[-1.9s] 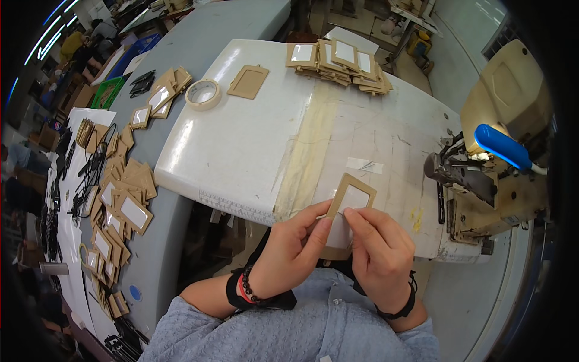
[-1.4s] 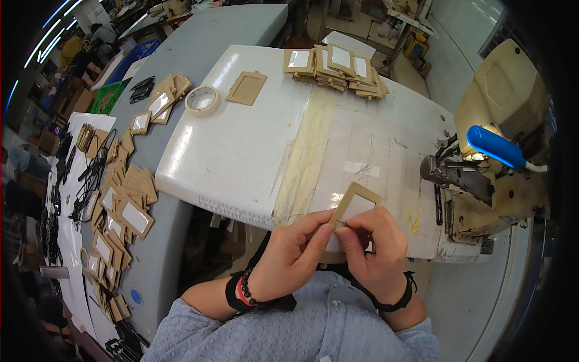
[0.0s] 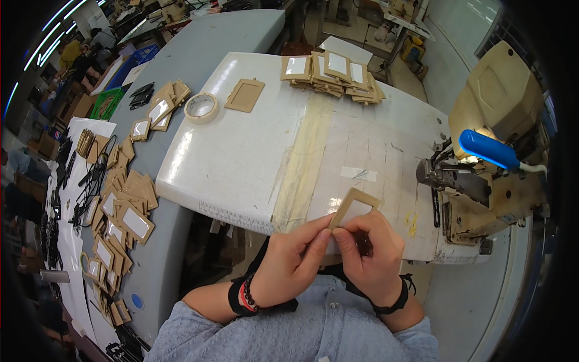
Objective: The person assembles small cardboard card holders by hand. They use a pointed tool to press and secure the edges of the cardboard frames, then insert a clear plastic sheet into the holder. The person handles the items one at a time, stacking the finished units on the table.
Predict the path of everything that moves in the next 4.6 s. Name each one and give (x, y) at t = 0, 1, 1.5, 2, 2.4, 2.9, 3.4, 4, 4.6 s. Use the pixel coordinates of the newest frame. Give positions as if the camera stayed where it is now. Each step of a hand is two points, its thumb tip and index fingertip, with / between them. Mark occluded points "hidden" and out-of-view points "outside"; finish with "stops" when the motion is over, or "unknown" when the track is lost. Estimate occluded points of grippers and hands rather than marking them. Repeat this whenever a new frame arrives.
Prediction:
right hand: (339, 230)/(350, 231) (354, 233)/(360, 230) (348, 237)/(356, 231) (346, 234)/(353, 231) (338, 239)/(349, 236) (345, 236)/(354, 234) (350, 233)/(358, 230) (346, 235)/(355, 233) (355, 233)/(363, 229)

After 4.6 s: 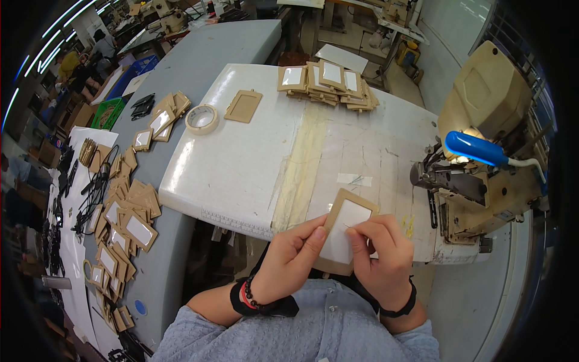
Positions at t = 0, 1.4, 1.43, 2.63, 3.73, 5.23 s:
tan card holder with clear window: (345, 231) (346, 227) (347, 227) (342, 227) (341, 216) (337, 203)
thin pointed metal tool: (348, 227) (339, 229) (339, 229) (333, 231) (334, 225) (335, 232)
left hand: (324, 233)/(330, 217) (325, 237)/(332, 217) (325, 237)/(331, 217) (320, 229)/(328, 218) (324, 231)/(325, 211) (311, 217)/(341, 223)
right hand: (350, 235)/(358, 231) (344, 231)/(351, 232) (344, 231)/(350, 231) (346, 248)/(345, 233) (344, 241)/(343, 228) (349, 250)/(346, 232)

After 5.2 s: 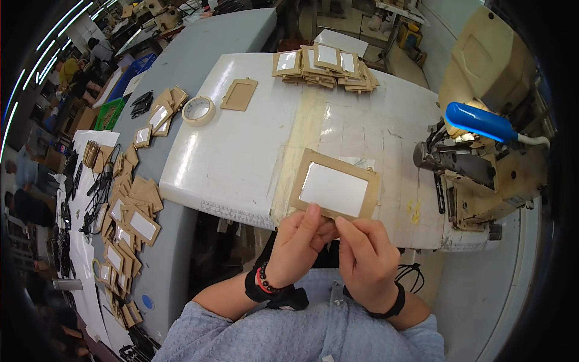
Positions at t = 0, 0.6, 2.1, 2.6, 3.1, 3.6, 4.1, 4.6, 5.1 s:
tan card holder with clear window: (335, 187) (330, 186) (284, 198) (294, 179) (302, 179) (309, 187) (323, 184) (317, 184) (326, 184)
left hand: (307, 203)/(339, 209) (305, 215)/(337, 216) (263, 206)/(271, 199) (273, 180)/(281, 179) (284, 178)/(289, 183) (290, 190)/(298, 188) (302, 185)/(312, 182) (297, 187)/(308, 182) (306, 183)/(318, 181)
right hand: (349, 237)/(344, 218) (341, 232)/(339, 215) (285, 211)/(287, 191) (290, 204)/(290, 184) (304, 199)/(305, 186) (320, 197)/(319, 180) (333, 193)/(334, 180) (326, 197)/(330, 185) (336, 200)/(340, 187)

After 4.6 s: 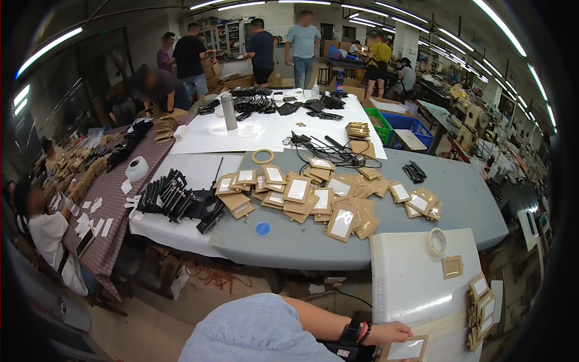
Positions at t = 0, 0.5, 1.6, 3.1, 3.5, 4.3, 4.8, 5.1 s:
tan card holder with clear window: (405, 349) (407, 356) outside outside (397, 312) (317, 176) stops
tan card holder with clear window: hidden hidden hidden hidden hidden (362, 187) (360, 183) (414, 235)
left hand: (406, 339)/(408, 343) (411, 344)/(412, 349) outside/(416, 357) outside/(414, 358) (393, 303)/(395, 301) (363, 203)/(362, 199) (364, 174)/(362, 167) (408, 234)/(413, 226)
right hand: (405, 360)/(411, 358) outside outside outside outside outside outside outside

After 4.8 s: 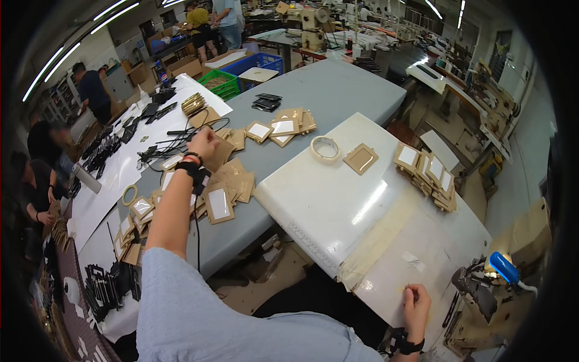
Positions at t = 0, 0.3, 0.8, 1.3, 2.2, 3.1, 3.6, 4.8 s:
tan card holder with clear window: (218, 152) (283, 168) (372, 311) (361, 296) (385, 295) (385, 291) (385, 290) (388, 286)
left hand: (215, 143)/(210, 138) (280, 172)/(278, 161) (402, 286)/(405, 278) (373, 259)/(377, 262) (355, 304)/(378, 281) (349, 297)/(377, 273) (356, 287)/(369, 266) (357, 279)/(371, 256)
right hand: (410, 290)/(408, 291) (412, 290)/(411, 291) (411, 290)/(399, 283) (399, 282)/(398, 286) (400, 300)/(395, 295) (406, 296)/(395, 294) (404, 301)/(400, 292) (390, 315)/(394, 314)

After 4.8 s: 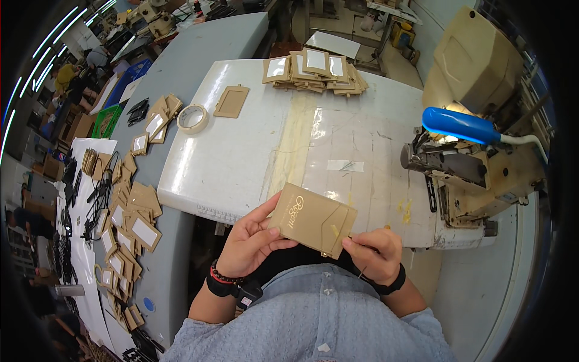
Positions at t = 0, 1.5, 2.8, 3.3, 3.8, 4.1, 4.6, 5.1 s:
tan card holder with clear window: (312, 220) (299, 210) (114, 301) (108, 300) stops
left hand: (276, 230)/(281, 194) (277, 215)/(273, 191) (117, 306)/(114, 309) outside outside outside (214, 261)/(212, 258) (222, 155)/(196, 142)
right hand: (347, 243)/(348, 243) (334, 217)/(327, 213) (356, 196)/(357, 187) (352, 197)/(354, 181) (353, 196)/(355, 180) (353, 197)/(355, 180) (354, 206)/(355, 193) (350, 204)/(353, 193)

